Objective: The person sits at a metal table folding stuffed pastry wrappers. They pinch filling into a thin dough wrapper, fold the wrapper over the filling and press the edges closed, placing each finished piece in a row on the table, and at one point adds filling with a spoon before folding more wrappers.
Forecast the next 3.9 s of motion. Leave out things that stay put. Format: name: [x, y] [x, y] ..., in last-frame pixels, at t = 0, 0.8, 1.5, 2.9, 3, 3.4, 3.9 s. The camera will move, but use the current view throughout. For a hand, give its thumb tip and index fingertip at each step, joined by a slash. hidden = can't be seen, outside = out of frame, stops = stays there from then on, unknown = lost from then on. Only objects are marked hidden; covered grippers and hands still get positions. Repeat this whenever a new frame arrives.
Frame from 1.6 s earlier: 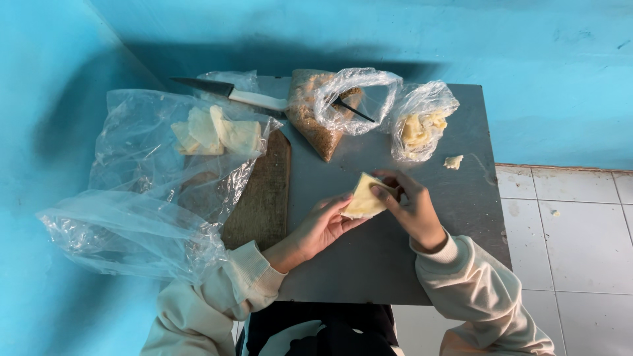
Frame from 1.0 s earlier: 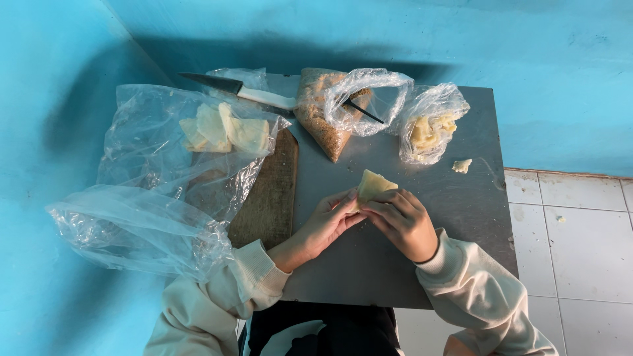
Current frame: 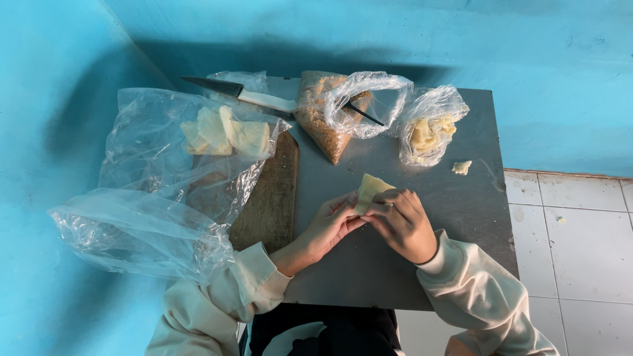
stack of dough wrappers: [371, 192] [362, 199] [359, 193] [359, 200] [361, 201] [321, 174] [325, 176]
thin triangular dough wrapper: hidden hidden hidden [385, 186] [391, 184] [385, 173] [367, 194]
left hand: [351, 195]/[369, 197] [369, 217]/[370, 196] [353, 205]/[363, 191] [356, 202]/[357, 190] [354, 203]/[356, 191] [312, 178]/[313, 167] [314, 180]/[316, 170]
right hand: [368, 220]/[372, 207] [378, 205]/[384, 193] [365, 211]/[367, 199] [400, 187]/[397, 178] [408, 185]/[406, 178] [392, 176]/[396, 166] [386, 189]/[388, 181]

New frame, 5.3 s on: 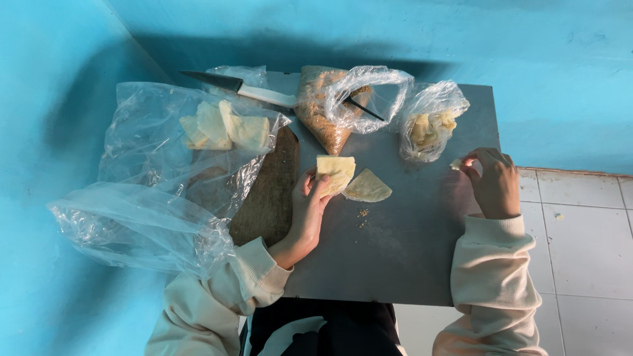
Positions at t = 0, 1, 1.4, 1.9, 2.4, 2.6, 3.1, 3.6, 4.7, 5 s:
stack of dough wrappers: [335, 173] [334, 171] [334, 173] [335, 173] [335, 174] [333, 175] [333, 176] [336, 177] [361, 186] [360, 189]
left hand: [325, 176]/[327, 167] [324, 174]/[326, 165] [323, 175]/[325, 164] [325, 175]/[327, 166] [325, 178]/[327, 168] [323, 177]/[325, 167] [323, 178]/[325, 168] [326, 181]/[328, 170] [349, 200]/[357, 178] [350, 200]/[359, 181]
right hand: [459, 162]/[463, 155] [411, 228]/[392, 208] [380, 251]/[361, 232] [409, 256]/[388, 233] [420, 235]/[407, 213] [384, 246]/[367, 221] [393, 255]/[380, 232] [444, 217]/[431, 188] [367, 201]/[366, 186] [374, 192]/[375, 183]

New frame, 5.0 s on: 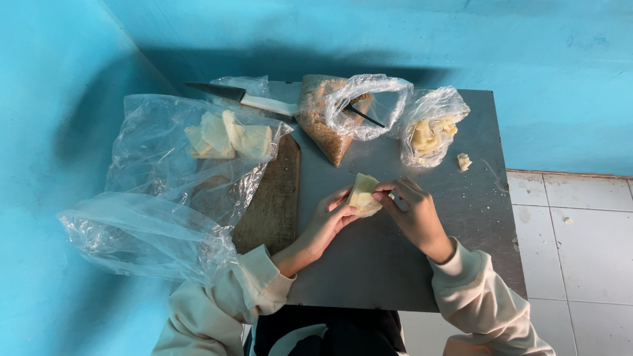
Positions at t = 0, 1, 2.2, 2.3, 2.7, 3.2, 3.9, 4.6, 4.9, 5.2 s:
stack of dough wrappers: [364, 195] [358, 201] [354, 193] [353, 192] [356, 194] [362, 198] [361, 193] [360, 193] [357, 192] [350, 186]
thin triangular dough wrapper: hidden hidden hidden hidden hidden hidden [345, 229] [345, 232] [340, 250] [365, 214]
left hand: [354, 206]/[362, 186] [365, 217]/[364, 193] [358, 210]/[352, 180] [356, 209]/[349, 180] [360, 211]/[354, 181] [344, 197]/[360, 185] [347, 193]/[352, 181] [346, 193]/[349, 181] [344, 192]/[338, 171] [341, 190]/[349, 173]
right hand: [378, 198]/[379, 189] [369, 207]/[368, 193] [372, 225]/[376, 212] [370, 226]/[377, 212] [373, 205]/[373, 192] [368, 222]/[371, 208] [355, 251]/[350, 241] [355, 256]/[347, 250] [356, 254]/[354, 245] [377, 214]/[375, 202]

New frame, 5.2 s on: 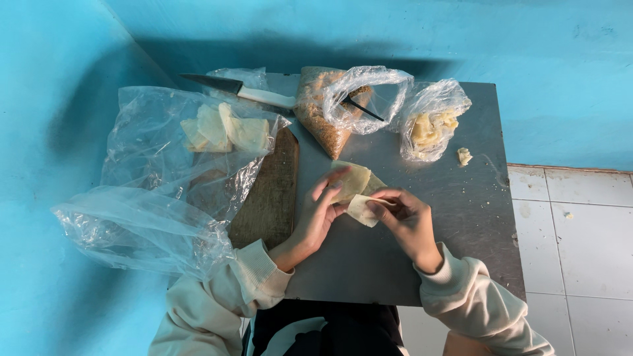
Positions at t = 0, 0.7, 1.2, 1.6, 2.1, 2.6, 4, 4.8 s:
stack of dough wrappers: [349, 180] [341, 179] [342, 178] [342, 177] [356, 185] [359, 188] [359, 196] [366, 191]
thin triangular dough wrapper: [364, 209] [364, 199] [367, 195] [368, 197] hidden hidden hidden hidden
torn thin dough wrapper: hidden hidden hidden hidden hidden hidden [372, 198] [409, 169]
left hand: [340, 184]/[348, 167] [353, 200]/[348, 168] [352, 199]/[349, 167] [352, 197]/[348, 166] [357, 207]/[338, 159] [358, 209]/[345, 164] [369, 217]/[357, 177] [362, 205]/[353, 168]
right hand: [376, 208]/[375, 196] [373, 198]/[376, 193] [376, 192]/[383, 186] [375, 195]/[385, 185] [366, 206]/[371, 194] [372, 203]/[374, 191] [386, 189]/[389, 183] [432, 168]/[427, 163]

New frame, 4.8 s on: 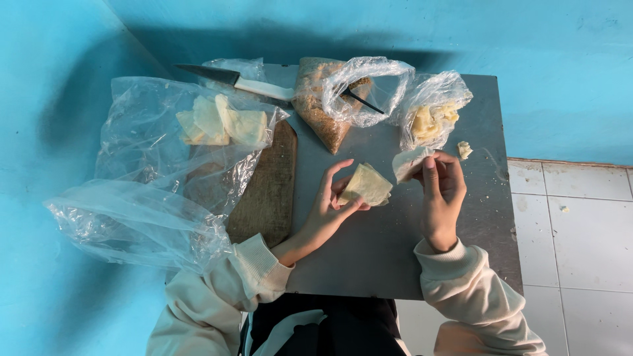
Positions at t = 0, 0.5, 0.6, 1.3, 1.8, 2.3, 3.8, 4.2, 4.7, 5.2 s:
stack of dough wrappers: [365, 185] [370, 177] [369, 181] [360, 176] [365, 174] [366, 175] hidden [376, 168] [367, 187] [366, 180]
torn thin dough wrapper: [408, 163] [317, 170] [272, 205] [269, 218] stops
small torn wrapper strip: hidden hidden hidden hidden hidden [377, 186] [324, 183] [254, 212] stops
left hand: [361, 199]/[351, 162] [348, 184]/[348, 159] [345, 179]/[348, 153] [337, 179]/[341, 153] [347, 180]/[343, 151] [354, 185]/[346, 152] [366, 186]/[373, 169] [358, 184]/[364, 164] [350, 192]/[363, 180] [343, 193]/[362, 176]
right hand: [431, 162]/[426, 157] [333, 200]/[329, 180] [316, 219]/[306, 200] [361, 202]/[359, 185] [361, 202]/[363, 188] [374, 188]/[374, 178] [344, 191]/[339, 178] [352, 216]/[339, 200] [381, 174]/[375, 166] [359, 213]/[360, 199]

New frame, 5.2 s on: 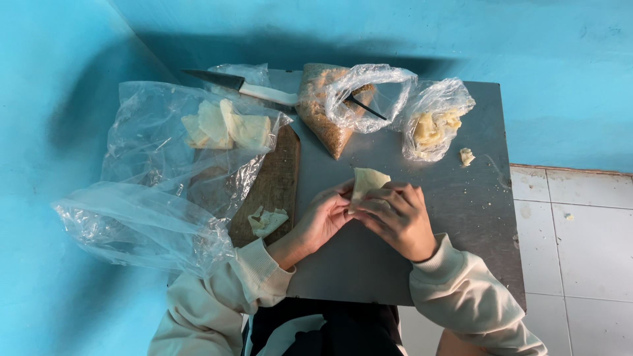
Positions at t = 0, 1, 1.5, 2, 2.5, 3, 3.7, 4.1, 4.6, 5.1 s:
stack of dough wrappers: [368, 185] [368, 186] [367, 187] [370, 183] [369, 183] [362, 182] [360, 180] [361, 180] [347, 171] [336, 164]
left hand: [345, 197]/[365, 181] [355, 197]/[366, 180] [356, 199]/[366, 178] [359, 210]/[361, 181] [359, 203]/[364, 179] [350, 195]/[354, 175] [349, 191]/[361, 192] [350, 197]/[362, 172] [341, 187]/[351, 170] [332, 188]/[333, 164]
right hand: [361, 218]/[362, 204] [372, 200]/[373, 192] [381, 191]/[380, 184] [365, 207]/[370, 195] [369, 201]/[370, 191] [378, 197]/[378, 190] [385, 192]/[385, 180] [381, 198]/[373, 184] [373, 195]/[373, 174] [382, 190]/[380, 186]

